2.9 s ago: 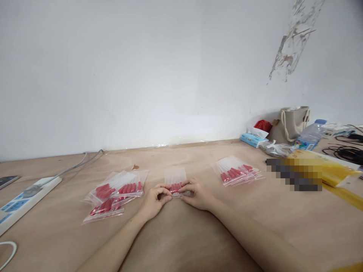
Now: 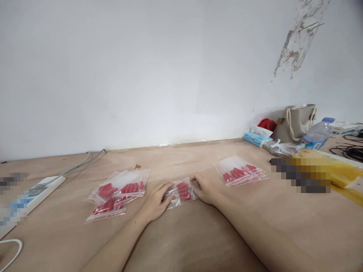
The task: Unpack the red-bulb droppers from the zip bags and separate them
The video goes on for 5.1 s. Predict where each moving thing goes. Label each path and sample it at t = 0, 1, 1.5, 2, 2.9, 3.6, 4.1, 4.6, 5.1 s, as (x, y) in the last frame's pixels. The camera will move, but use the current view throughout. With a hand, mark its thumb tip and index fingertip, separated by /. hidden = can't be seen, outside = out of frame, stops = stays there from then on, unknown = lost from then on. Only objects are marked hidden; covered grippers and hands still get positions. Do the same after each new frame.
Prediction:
clear zip bag: (178, 193) (174, 191) (175, 190) (174, 190) (173, 191) (174, 189) stops
red-bulb dropper: hidden hidden hidden hidden hidden (189, 184) (207, 163) (198, 179) (197, 180)
red-bulb dropper: hidden hidden hidden hidden hidden (190, 182) (209, 162) (200, 177) (200, 179)
right hand: (194, 185)/(191, 183) (184, 191)/(183, 187) (187, 184)/(185, 184) (183, 190)/(180, 188) (179, 192)/(176, 190) (189, 189)/(189, 183) (207, 165)/(207, 163) (197, 185)/(194, 178) (192, 184)/(191, 185)

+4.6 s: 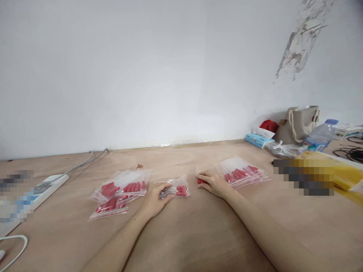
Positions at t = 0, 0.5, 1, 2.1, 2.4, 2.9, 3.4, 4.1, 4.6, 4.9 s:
red-bulb dropper: hidden hidden hidden (211, 169) (207, 175) (206, 178) stops
red-bulb dropper: hidden hidden hidden (178, 188) (178, 188) (178, 188) (179, 191) (212, 165) (217, 173) (216, 173)
right hand: (199, 185)/(195, 178) (193, 184)/(193, 185) (184, 206)/(180, 195) (214, 172)/(208, 166) (209, 179)/(203, 177) (209, 177)/(207, 175) (187, 189)/(184, 189) (216, 167)/(215, 166) (213, 172)/(217, 169) (215, 173)/(216, 176)

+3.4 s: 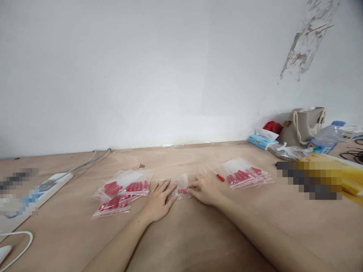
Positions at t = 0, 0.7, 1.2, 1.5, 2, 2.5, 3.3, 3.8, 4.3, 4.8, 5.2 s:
clear zip bag: (177, 186) (177, 188) (178, 188) (178, 189) (178, 188) (178, 189) (173, 192) (154, 178) (155, 180) (155, 183) (155, 183)
clear zip bag: (237, 172) (237, 172) (237, 172) (237, 172) (237, 172) (237, 172) (237, 172) (235, 173) (224, 166) (185, 222) (184, 216)
red-bulb dropper: (218, 176) (217, 176) (216, 177) (215, 177) (208, 179) stops
red-bulb dropper: (181, 191) (214, 166) (219, 174) (218, 174) (213, 174) hidden hidden (213, 178) stops
left hand: (176, 197)/(177, 184) (175, 197)/(177, 184) (175, 198)/(177, 185) (175, 198)/(177, 185) (176, 198)/(177, 185) (179, 200)/(182, 188) (173, 210)/(184, 200) (169, 188)/(161, 178) (169, 188)/(167, 181) (176, 200)/(180, 188) (183, 217)/(189, 200)
right hand: (189, 190)/(186, 190) (218, 168)/(217, 167) (215, 173)/(219, 171) (217, 174)/(218, 177) (208, 176)/(209, 181) (205, 171)/(205, 174) (196, 184)/(192, 182) (230, 177)/(239, 168) (225, 163)/(226, 160) (184, 205)/(184, 192) (196, 204)/(197, 194)

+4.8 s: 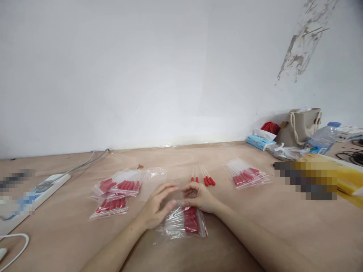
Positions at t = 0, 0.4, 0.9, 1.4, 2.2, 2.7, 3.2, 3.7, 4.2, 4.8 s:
clear zip bag: (183, 224) (181, 217) (178, 220) (176, 221) (174, 222) (172, 220) (177, 223) (179, 216) (179, 213) (180, 212)
pair of red-bulb droppers: hidden hidden hidden hidden hidden hidden hidden hidden (191, 201) (225, 164)
left hand: (174, 201)/(179, 189) (182, 218)/(187, 201) (181, 207)/(193, 202) (186, 210)/(190, 209) (182, 209)/(185, 211) (175, 204)/(183, 205) (182, 231)/(185, 202) (174, 225)/(178, 201) stops
right hand: (182, 206)/(183, 193) (194, 204)/(195, 195) (186, 212)/(194, 199) (187, 213)/(192, 202) (190, 213)/(186, 218) (192, 211)/(193, 215) (198, 207)/(189, 211) (189, 210)/(190, 212) (191, 207)/(191, 201) (229, 169)/(230, 165)

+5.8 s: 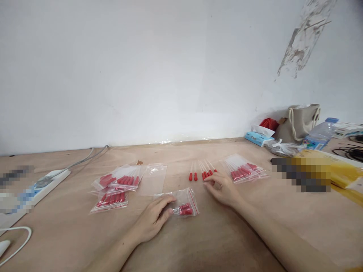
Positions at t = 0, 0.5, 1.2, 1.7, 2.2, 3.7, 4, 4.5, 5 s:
clear zip bag: (178, 204) (177, 205) (175, 203) (176, 203) (175, 202) (174, 206) (156, 181) stops
bunch of red-bulb droppers: (183, 210) (182, 212) (182, 206) (182, 204) (182, 202) (214, 169) stops
left hand: (172, 210)/(177, 200) (174, 210)/(179, 199) (173, 212)/(178, 199) (174, 212)/(179, 198) (174, 211)/(179, 198) (164, 196)/(159, 200) (147, 180)/(145, 182) (181, 181)/(184, 174) (199, 174)/(201, 172)
right hand: (207, 183)/(204, 182) (192, 216)/(186, 210) (193, 211)/(187, 205) unknown

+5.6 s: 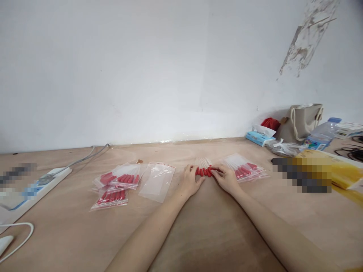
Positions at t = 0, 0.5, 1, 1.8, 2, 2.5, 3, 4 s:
clear zip bag of red-bulb droppers: (240, 167) (240, 167) (240, 167) (241, 165) (213, 170) (183, 205) (187, 201) (183, 201)
left hand: (203, 178)/(201, 171) (162, 191)/(165, 177) (163, 188)/(161, 177) (165, 184)/(164, 175) (169, 183)/(168, 170) (166, 182)/(168, 174) (188, 202)/(193, 191) (191, 194)/(193, 197)
right hand: (212, 170)/(210, 168) (213, 167)/(210, 166) (214, 168)/(212, 166) (238, 159)/(244, 162) (214, 167)/(220, 168) (192, 185)/(198, 187) (194, 199)/(201, 205) (198, 199)/(200, 203)

